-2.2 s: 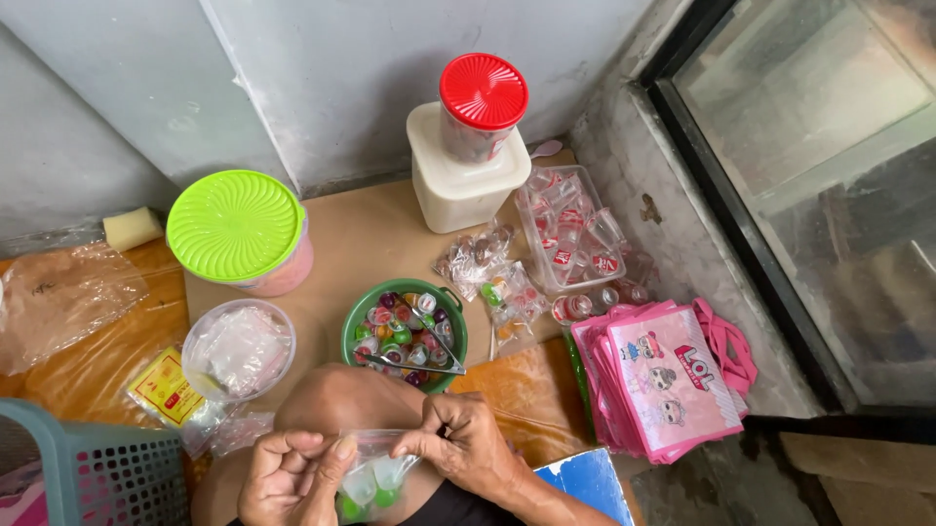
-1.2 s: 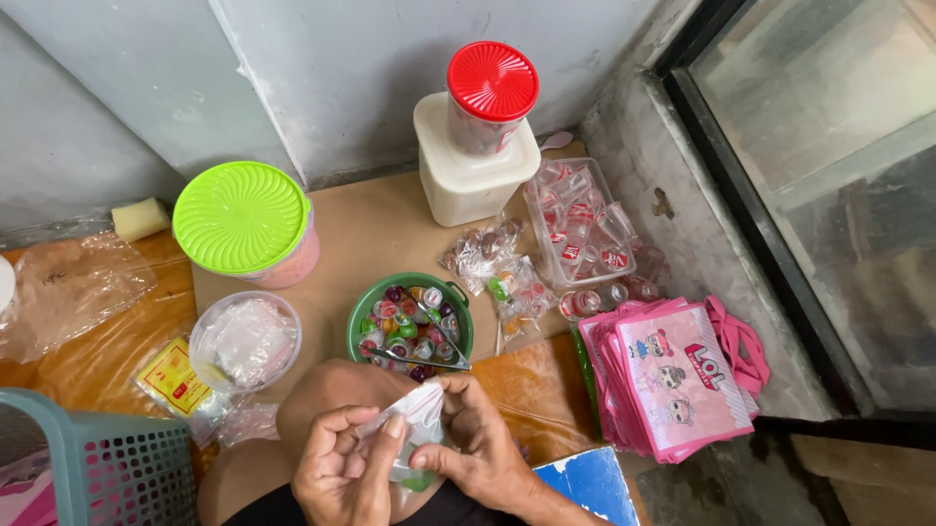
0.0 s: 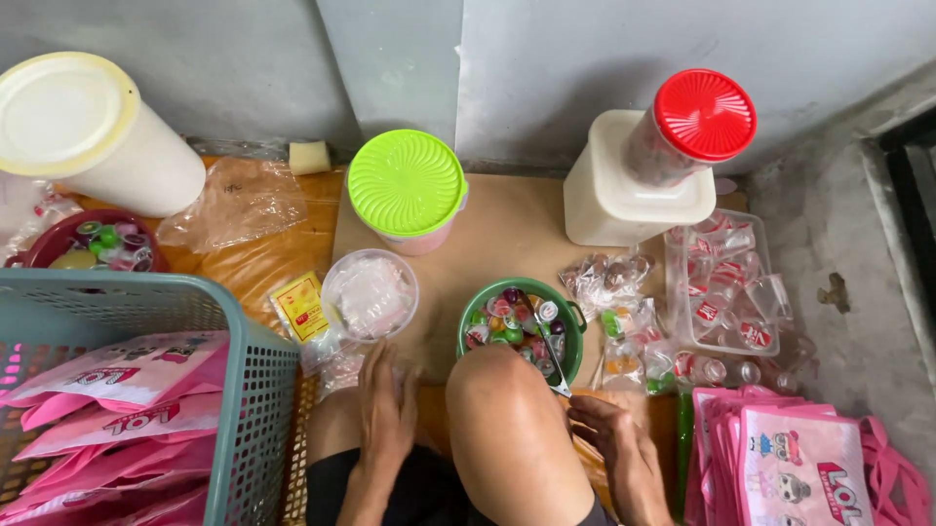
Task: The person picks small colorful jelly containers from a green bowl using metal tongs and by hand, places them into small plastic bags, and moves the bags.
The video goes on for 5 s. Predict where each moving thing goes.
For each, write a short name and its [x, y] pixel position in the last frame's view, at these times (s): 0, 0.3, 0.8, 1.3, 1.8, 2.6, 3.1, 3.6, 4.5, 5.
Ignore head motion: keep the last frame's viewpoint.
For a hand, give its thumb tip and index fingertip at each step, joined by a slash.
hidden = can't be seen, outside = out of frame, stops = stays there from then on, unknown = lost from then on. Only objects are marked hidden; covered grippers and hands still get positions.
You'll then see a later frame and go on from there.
small zip bag for purple and white jellies: hidden hidden [367, 287] [480, 329] [549, 374] [469, 292] [483, 294] [491, 293] [483, 296] [481, 298]
metal tongs: [550, 355] [550, 355] [550, 355] [550, 355] [550, 355] [536, 355] [618, 359] [615, 379] [656, 384] [656, 384]
left hand: [416, 375]/[395, 348] [389, 324]/[379, 301] [390, 309]/[391, 291] [474, 377]/[488, 324] [540, 379]/[544, 374] [480, 262]/[491, 252] [484, 272]/[497, 266] [489, 268]/[502, 263] [477, 263]/[494, 259] [474, 264]/[493, 260]
right hand: [624, 409]/[578, 406] [565, 457]/[567, 433] [566, 452]/[562, 423] [501, 336]/[490, 350] [549, 387]/[560, 404] [525, 357]/[541, 346] [582, 387]/[630, 363] [582, 413]/[605, 391] [529, 363]/[533, 360] [553, 355]/[555, 324]

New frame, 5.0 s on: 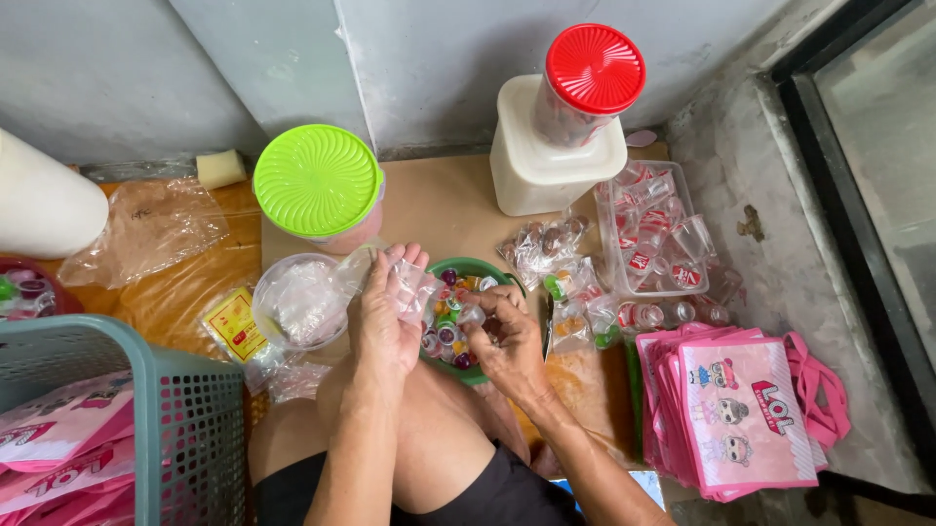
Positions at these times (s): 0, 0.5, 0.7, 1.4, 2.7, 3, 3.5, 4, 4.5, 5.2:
small zip bag for purple and white jellies: [389, 282] [382, 275] [383, 277] [391, 277] [379, 264] [378, 269] [384, 270] [390, 267] [391, 270] [389, 263]
white jelly cup: [471, 316] [405, 284] [396, 281] [404, 284] hidden hidden hidden hidden hidden hidden
white jelly cup: hidden hidden hidden [476, 334] [385, 258] [381, 258] [386, 261] hidden hidden hidden
purple jelly cup: [464, 359] [464, 359] [464, 359] [464, 359] [464, 359] [460, 342] [450, 297] [431, 276] [407, 260] [399, 250]
left hand: [372, 250]/[397, 243] [379, 252]/[394, 247] [376, 251]/[387, 244] [384, 254]/[396, 246] [394, 260]/[392, 231] [393, 260]/[386, 231] [402, 260]/[385, 231] [400, 259]/[399, 233] [425, 251]/[418, 256] [394, 249]/[400, 239]
right hand: [468, 324]/[465, 294] [423, 302]/[412, 288] [472, 312]/[467, 303] [491, 332]/[485, 327] [454, 303]/[453, 295] [468, 358]/[477, 346] [449, 308]/[445, 282] [420, 292]/[435, 273] [441, 266]/[428, 260] [441, 286]/[458, 253]

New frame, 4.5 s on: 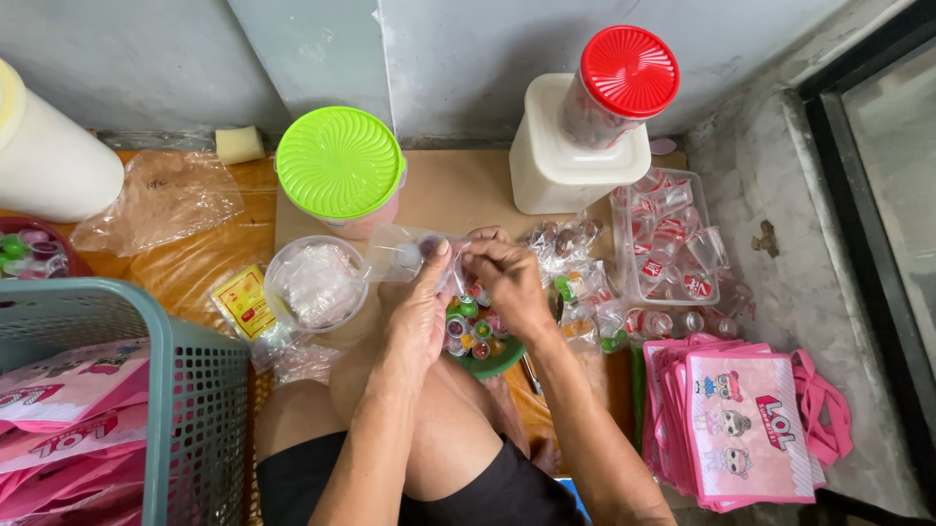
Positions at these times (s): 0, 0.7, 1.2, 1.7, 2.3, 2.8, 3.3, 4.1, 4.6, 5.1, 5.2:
small zip bag for purple and white jellies: [418, 257] [418, 249] [422, 252] [434, 258] [420, 319] [365, 457] [393, 458] [417, 443] stops
purple jelly cup: [434, 248] [428, 237] [437, 240] [440, 248] [413, 308] [355, 451] hidden hidden hidden hidden hidden
purple jelly cup: hidden hidden [479, 254] [465, 275] [439, 329] hidden hidden hidden hidden hidden hidden
left hand: [456, 240]/[444, 245] [426, 235]/[429, 226] [449, 254]/[443, 239] [453, 270]/[450, 260] [387, 331]/[406, 312] [333, 517]/[332, 436] [372, 434]/[377, 429] [415, 419]/[377, 385] [418, 422]/[385, 391] [415, 417]/[382, 394] [415, 417]/[377, 392]
right hand: [467, 256]/[456, 250] [456, 278]/[474, 247] [468, 267]/[489, 246] [450, 292]/[464, 278] [466, 335]/[460, 346] [409, 416]/[404, 414] [417, 414]/[418, 366] [440, 399]/[451, 369] [434, 406]/[448, 381] [437, 406]/[459, 384] [437, 400]/[461, 381]

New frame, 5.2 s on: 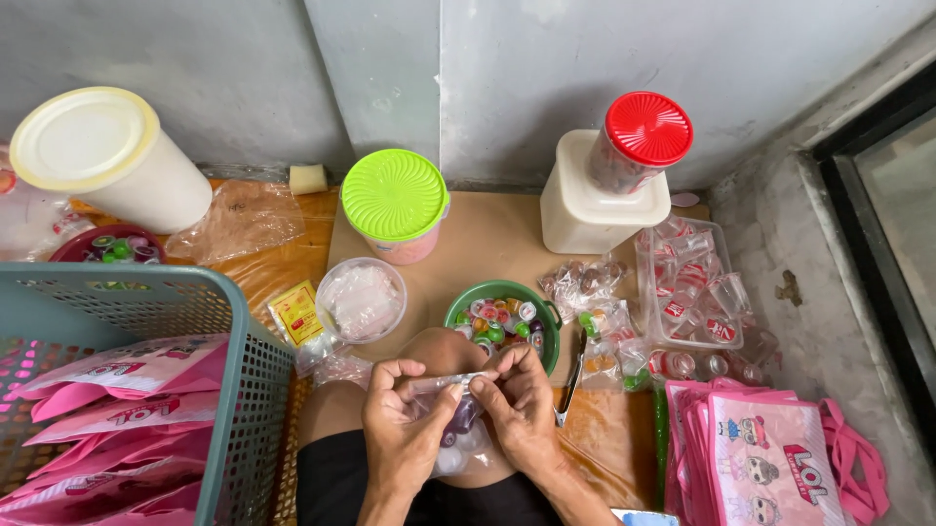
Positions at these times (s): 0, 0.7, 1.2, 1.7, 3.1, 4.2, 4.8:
small zip bag for purple and white jellies: [456, 424] [448, 414] [449, 417] [456, 422] [543, 374] [597, 381] [663, 326]
left hand: [456, 398]/[425, 373] [428, 388]/[401, 372] [435, 387]/[413, 363] [435, 389]/[408, 379] [464, 369]/[441, 369] [558, 377]/[537, 355] [532, 365]/[515, 344]
right hand: [475, 386]/[498, 371] [472, 377]/[497, 370] [480, 380]/[497, 368] [488, 389]/[497, 362] [554, 404]/[531, 370] [570, 412]/[567, 387] [663, 259]/[674, 267]

